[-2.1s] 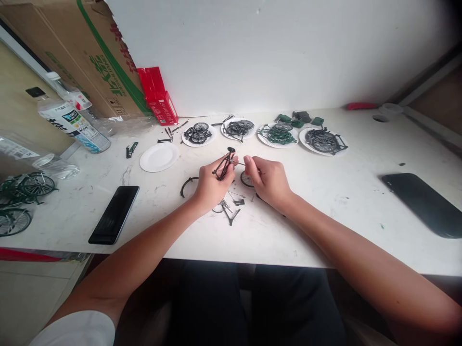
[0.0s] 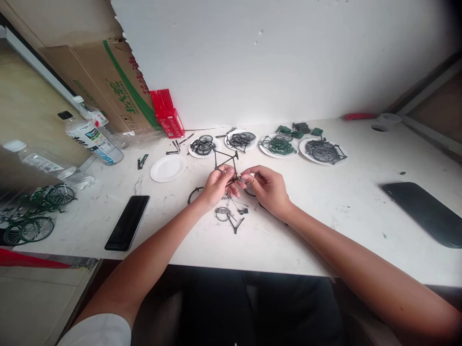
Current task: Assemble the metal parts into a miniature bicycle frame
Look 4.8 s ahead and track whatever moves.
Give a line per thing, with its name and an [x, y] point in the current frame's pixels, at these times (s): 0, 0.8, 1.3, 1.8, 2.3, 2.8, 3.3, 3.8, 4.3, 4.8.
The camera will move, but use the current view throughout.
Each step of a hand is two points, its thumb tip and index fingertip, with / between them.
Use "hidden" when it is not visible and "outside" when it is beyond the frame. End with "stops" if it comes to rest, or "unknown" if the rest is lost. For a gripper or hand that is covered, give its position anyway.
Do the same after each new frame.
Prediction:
black miniature bicycle frame: [226, 163] [226, 163] [225, 164] [225, 165] [225, 167] [225, 170] [219, 164] [218, 162] [231, 163] [236, 162]
small thin screwdriver: hidden hidden hidden hidden hidden hidden [257, 165] [268, 171] hidden hidden
left hand: [236, 167]/[233, 175] [238, 169]/[236, 177] [238, 169]/[236, 177] [239, 170]/[236, 176] [238, 172]/[237, 177] [238, 171]/[238, 176] [228, 166]/[230, 173] [224, 164]/[227, 171] [231, 171]/[230, 172] [238, 174]/[236, 174]
right hand: [243, 175]/[243, 177] [244, 174]/[244, 177] [243, 174]/[245, 179] [243, 175]/[244, 178] [241, 176]/[243, 179] [242, 177]/[241, 177] [258, 165]/[255, 164] [256, 170]/[259, 173] [247, 173]/[243, 172] [240, 184]/[239, 181]

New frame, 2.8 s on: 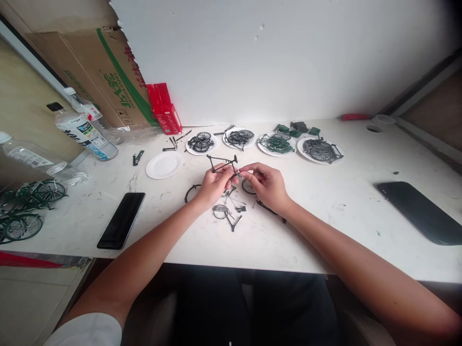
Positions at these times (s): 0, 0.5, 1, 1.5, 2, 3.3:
black miniature bicycle frame: [223, 166] [218, 160] [216, 158] [229, 160] [235, 159] [260, 178]
small thin screwdriver: hidden [257, 162] [267, 169] hidden hidden hidden
left hand: [237, 168]/[236, 173] [226, 163]/[229, 170] [222, 161]/[225, 168] [230, 168]/[229, 169] [237, 171]/[234, 172] [252, 304]/[252, 309]
right hand: [241, 173]/[240, 174] [257, 162]/[254, 161] [255, 168]/[257, 171] [246, 170]/[242, 170] [238, 181]/[237, 178] [259, 188]/[257, 191]

